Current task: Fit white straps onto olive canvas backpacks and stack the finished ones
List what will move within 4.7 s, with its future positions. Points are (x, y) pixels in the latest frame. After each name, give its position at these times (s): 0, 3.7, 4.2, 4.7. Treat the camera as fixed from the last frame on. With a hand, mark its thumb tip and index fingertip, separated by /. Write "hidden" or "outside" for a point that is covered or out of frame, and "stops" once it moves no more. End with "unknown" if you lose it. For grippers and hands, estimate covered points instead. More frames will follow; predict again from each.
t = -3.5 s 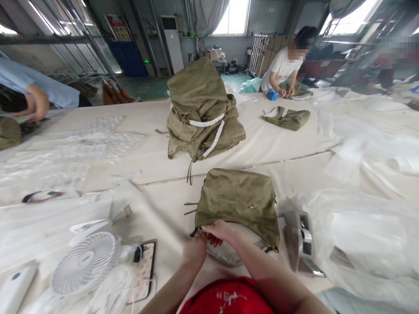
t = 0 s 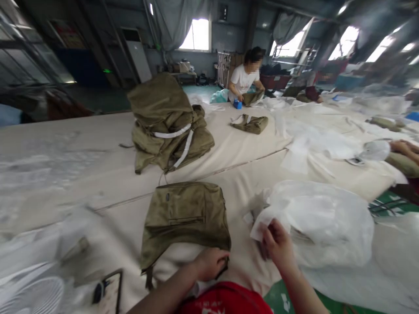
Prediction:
white wrapping strip: (268, 222) (172, 254) (181, 242) (183, 241)
left hand: (228, 263)/(231, 258) (172, 255)/(170, 263) (183, 239)/(181, 250) (192, 228)/(190, 236)
right hand: (262, 225)/(263, 230) (180, 238)/(184, 240) (191, 226)/(195, 231) (202, 226)/(199, 219)

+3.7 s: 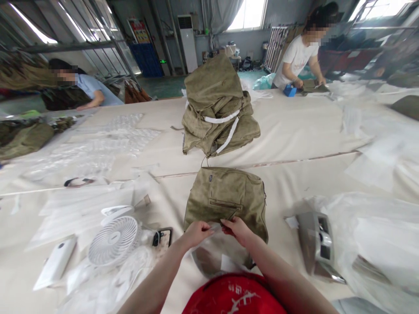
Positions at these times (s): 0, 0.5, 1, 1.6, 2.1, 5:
white wrapping strip: (213, 230) (220, 223) (222, 222) (219, 233) (220, 228) hidden
left hand: (213, 231)/(210, 238) (224, 221)/(220, 230) (232, 213)/(228, 220) (239, 214)/(233, 220) (237, 208)/(233, 216) unknown
right hand: (221, 219)/(224, 222) (231, 212)/(234, 217) (240, 214)/(239, 207) (241, 214)/(238, 209) (240, 215)/(238, 211) (343, 281)/(338, 288)

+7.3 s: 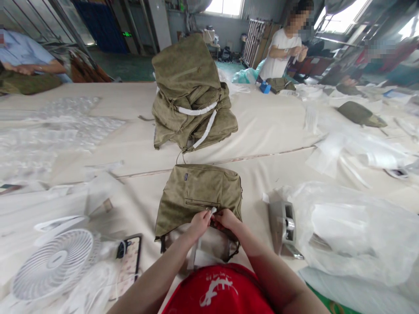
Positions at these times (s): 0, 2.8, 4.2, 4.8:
olive canvas bag: (200, 194) hidden (276, 107) (276, 107)
olive canvas bag: (186, 66) (186, 66) (178, 114) (187, 184)

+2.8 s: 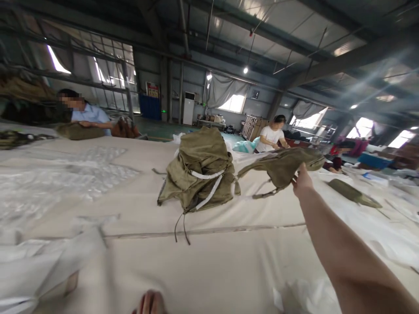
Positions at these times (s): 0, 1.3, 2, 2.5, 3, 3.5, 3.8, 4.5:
olive canvas bag: (204, 150) (196, 185) (189, 265) (184, 283) (180, 302) outside outside outside
small white paper piece: (281, 301) (281, 301) (281, 301) (279, 300) (277, 299) outside outside outside

